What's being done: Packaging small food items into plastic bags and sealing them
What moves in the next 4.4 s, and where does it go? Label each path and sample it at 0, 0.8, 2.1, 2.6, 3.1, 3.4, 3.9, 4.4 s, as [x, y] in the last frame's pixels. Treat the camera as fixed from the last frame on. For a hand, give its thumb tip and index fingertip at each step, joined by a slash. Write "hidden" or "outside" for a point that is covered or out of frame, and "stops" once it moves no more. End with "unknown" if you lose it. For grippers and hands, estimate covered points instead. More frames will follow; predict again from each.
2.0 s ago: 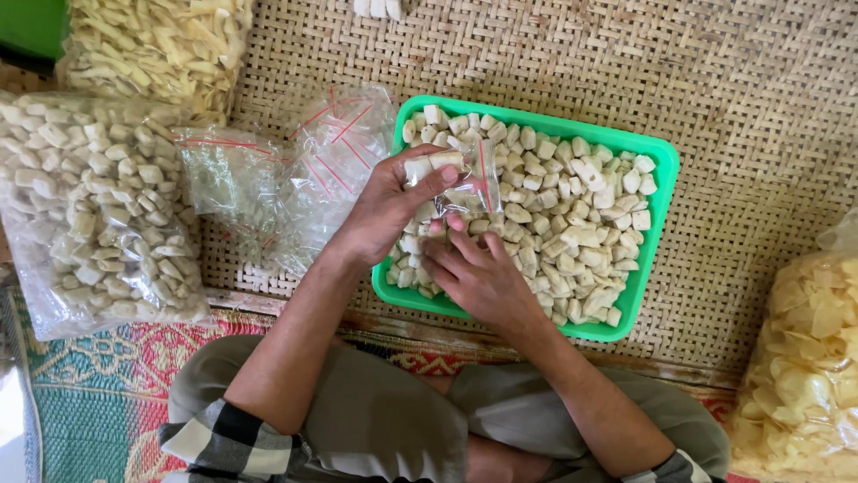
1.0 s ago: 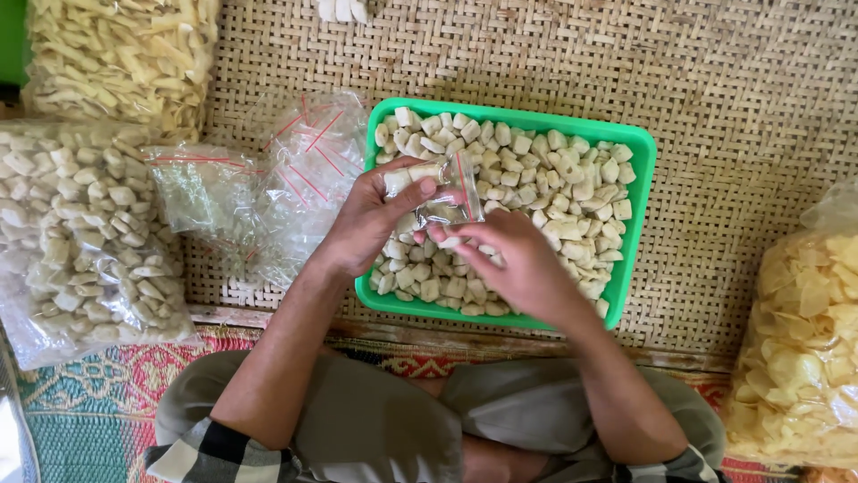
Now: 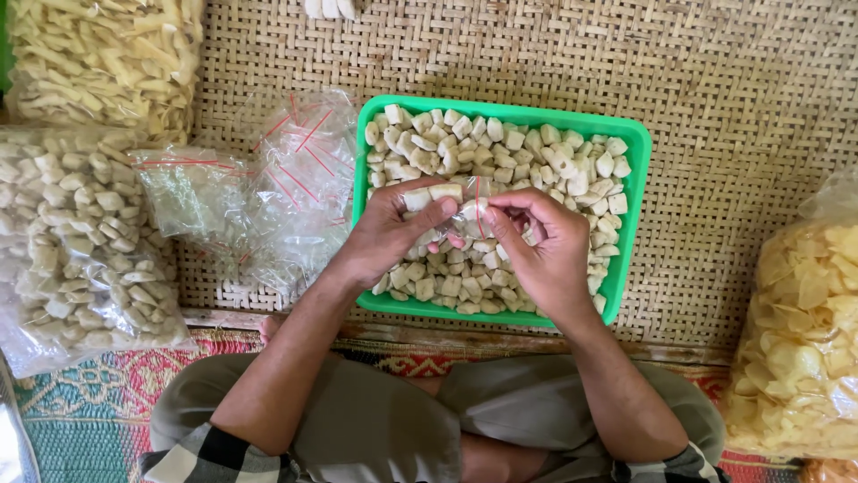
small clear zip bag with snack pieces: [444, 209] [442, 209] [437, 205] [418, 176] [414, 172] [417, 175] [431, 205] [443, 206]
pale pillow-shaped snack piece: [475, 209] [475, 210] [448, 206] [422, 178] [419, 176] [421, 179] [443, 206] hidden
pale pillow-shaped snack piece: hidden hidden hidden hidden hidden [476, 231] [491, 204] [475, 213]
left hand: [452, 203]/[467, 191] [455, 197]/[466, 202] [459, 227]/[462, 188] [430, 198]/[429, 153] [435, 194]/[431, 151] [433, 202]/[431, 156] [451, 228]/[457, 174] [460, 216]/[465, 195]
right hand: [486, 213]/[485, 200] [486, 232]/[489, 208] [476, 227]/[461, 200] [461, 237]/[448, 215] [416, 275]/[411, 268] [498, 241]/[484, 224] [503, 212]/[505, 195] [498, 210]/[486, 198]

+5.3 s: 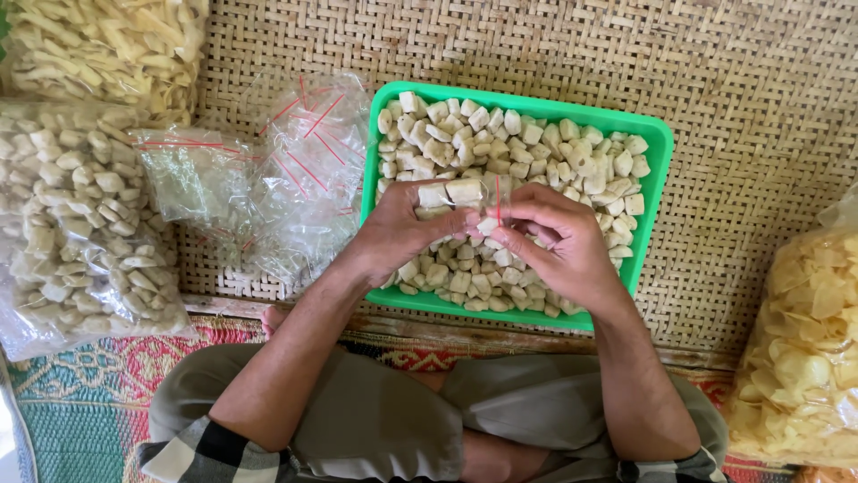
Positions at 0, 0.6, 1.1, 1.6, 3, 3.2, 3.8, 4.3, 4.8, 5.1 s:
small clear zip bag with snack pieces: [463, 207] [459, 200] [461, 208] [465, 201] [427, 167] [425, 165] [415, 162] [418, 158] [426, 169] [450, 206]
pale pillow-shaped snack piece: [488, 225] [480, 218] [464, 229] [470, 220] [433, 196] [433, 196] [424, 193] [425, 189] [432, 201] [456, 233]
left hand: [481, 215]/[487, 198] [474, 208]/[480, 196] [476, 210]/[482, 196] [474, 194]/[490, 191] [444, 179]/[449, 168] [441, 177]/[446, 159] [433, 173]/[443, 158] [432, 168]/[444, 149] [438, 184]/[443, 161] [472, 229]/[479, 203]
right hand: [498, 234]/[491, 210] [492, 233]/[494, 219] [501, 233]/[491, 239] [493, 234]/[483, 218] [413, 285]/[398, 273] [417, 264]/[415, 249] [437, 259]/[428, 248] [395, 236]/[400, 217] [436, 248]/[428, 239] [555, 226]/[553, 205]

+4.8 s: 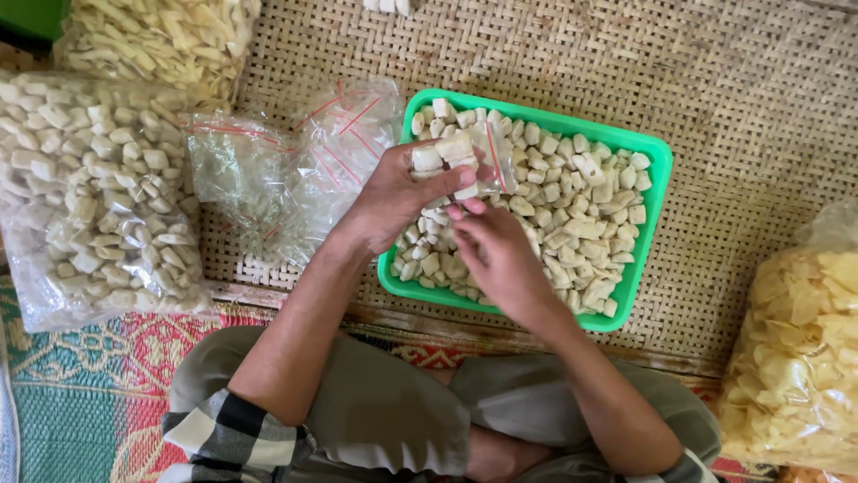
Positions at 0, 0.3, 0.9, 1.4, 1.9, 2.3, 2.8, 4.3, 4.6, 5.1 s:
small clear zip bag with snack pieces: [463, 161] [496, 193] [518, 203] [516, 200] [515, 201] [517, 200] [513, 194] [458, 142] [461, 144] [495, 182]
pale pillow-shaped snack piece: [465, 190] [488, 219] [501, 230] [500, 232] [497, 230] [496, 231] [498, 224] [451, 174] [454, 177] [480, 208]
pale pillow-shaped snack piece: hidden [561, 206] [528, 222] [524, 223] [522, 226] [519, 227] [517, 217] [473, 167] [477, 170] [504, 207]
left hand: [474, 174]/[477, 155] [506, 215]/[510, 193] [517, 216]/[522, 205] [519, 220]/[523, 206] [516, 218]/[520, 203] [518, 215]/[520, 204] [509, 208]/[508, 197] [465, 139]/[465, 141] [465, 139]/[471, 139] [495, 174]/[505, 176]
right hand: [457, 240]/[451, 231] [573, 220]/[573, 201] [542, 222]/[541, 216] [536, 237]/[536, 221] [534, 243]/[529, 215] [532, 244]/[530, 224] [526, 236]/[533, 226] [458, 223]/[457, 213] [458, 210]/[455, 206] [553, 205]/[558, 185]

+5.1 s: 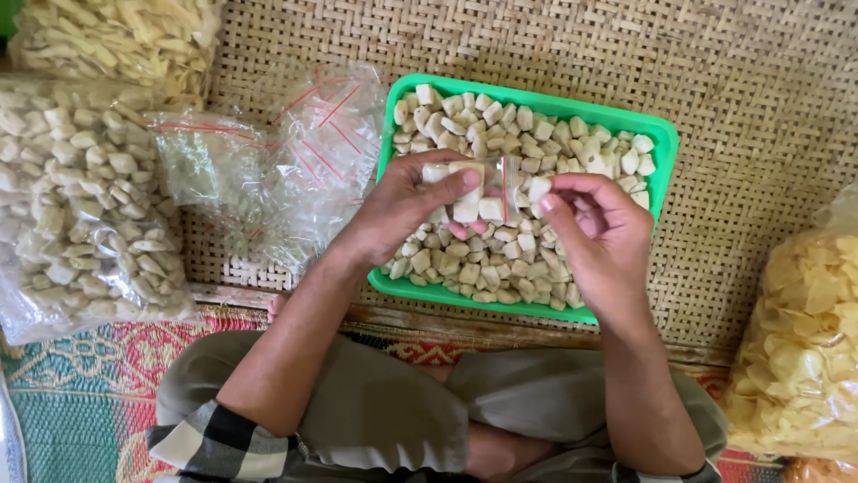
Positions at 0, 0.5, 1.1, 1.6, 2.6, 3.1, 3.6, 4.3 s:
small clear zip bag with snack pieces: [471, 189] [486, 203] [483, 209] [477, 224] outside outside stops
pale pillow-shaped snack piece: [465, 211] [480, 221] [460, 231] [456, 248] hidden hidden hidden hidden
pale pillow-shaped snack piece: [491, 208] [505, 219] [488, 226] [481, 238] hidden hidden hidden hidden
pale pillow-shaped snack piece: [539, 189] [508, 198] [509, 197] hidden hidden hidden hidden hidden
left hand: [479, 174]/[491, 175] [497, 192]/[509, 186] [484, 187]/[498, 185] [494, 213]/[501, 197] outside/[330, 2] outside [289, 135]/[284, 123] [307, 173]/[318, 151]
right hand: [545, 202]/[550, 181] [523, 198]/[521, 197] [509, 211]/[517, 192] [502, 219]/[497, 192] outside outside [346, 184]/[332, 149] [312, 199]/[303, 150]

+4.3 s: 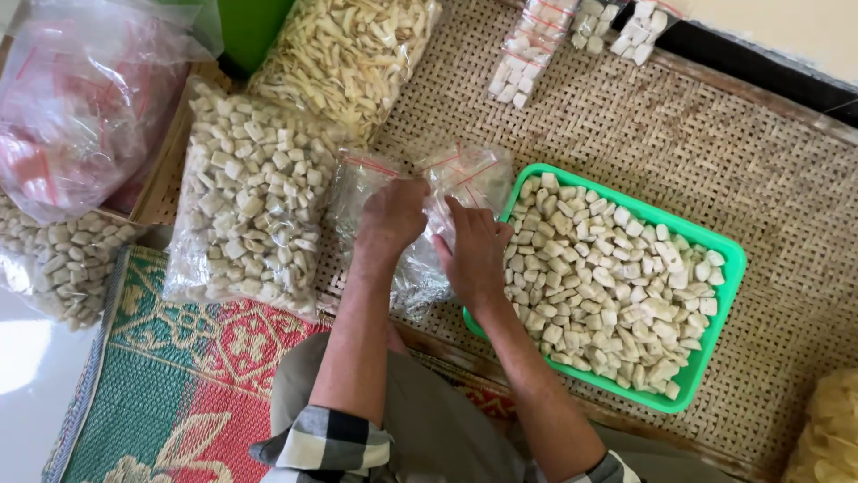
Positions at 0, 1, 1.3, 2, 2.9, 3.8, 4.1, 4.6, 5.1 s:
small clear zip bag with red seal: [440, 215] [609, 286] [627, 297] [625, 290] [625, 286] [571, 260] [577, 265] [576, 260] [548, 220]
left hand: [423, 216]/[434, 201] [616, 263]/[637, 246] [640, 279]/[656, 268] [625, 312]/[644, 300] [624, 281]/[607, 212] [599, 270]/[595, 245] [601, 271]/[604, 247] [602, 274]/[603, 237] [585, 224]/[567, 183]
right hand: [434, 238]/[446, 198] [625, 287]/[615, 278] [630, 310]/[632, 300] [623, 305]/[627, 294] [638, 309]/[658, 276] [613, 284]/[613, 273] [602, 291]/[611, 280] [623, 284]/[622, 281] [568, 298]/[567, 274]

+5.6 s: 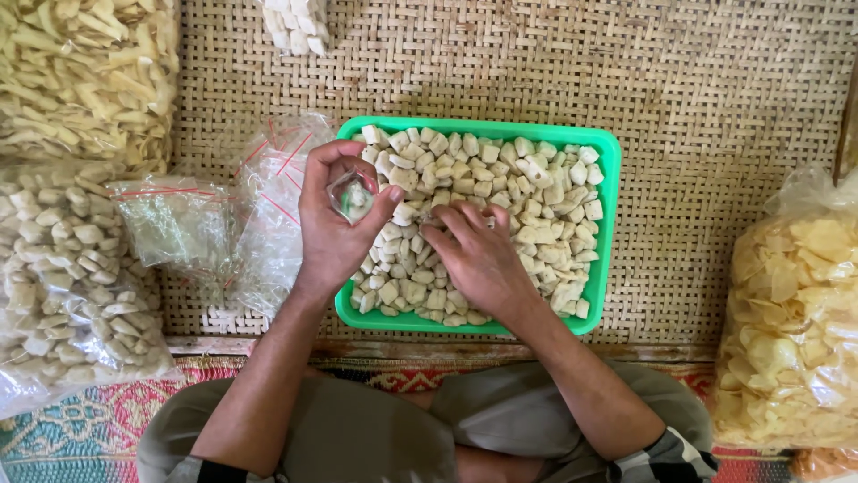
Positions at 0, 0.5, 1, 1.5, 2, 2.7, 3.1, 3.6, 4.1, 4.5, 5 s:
small clear zip bag with red seal: [351, 196] [396, 223] [410, 228] [451, 242] [466, 231] [456, 249] [447, 247] [438, 239] [408, 193] [413, 199] [453, 224]
pale pillow-shaped snack piece: hidden hidden hidden hidden hidden hidden hidden hidden hidden [481, 267] [490, 229]
left hand: [400, 187]/[356, 144] [439, 220]/[418, 178] [444, 223]/[425, 170] [447, 249]/[457, 184] [425, 240]/[441, 218] [426, 245]/[445, 219] [405, 218]/[435, 210] [436, 235]/[444, 222] [375, 196]/[381, 192] [393, 208]/[393, 199] [440, 242]/[441, 223]
right hand: [438, 243]/[426, 234] [451, 236]/[433, 226] [470, 232]/[472, 203] [446, 254]/[458, 247] [497, 261]/[484, 234] [490, 277]/[471, 230] [481, 271]/[456, 236] [474, 261]/[451, 226] [487, 296]/[476, 292] [495, 268]/[484, 258] [494, 240]/[500, 222]

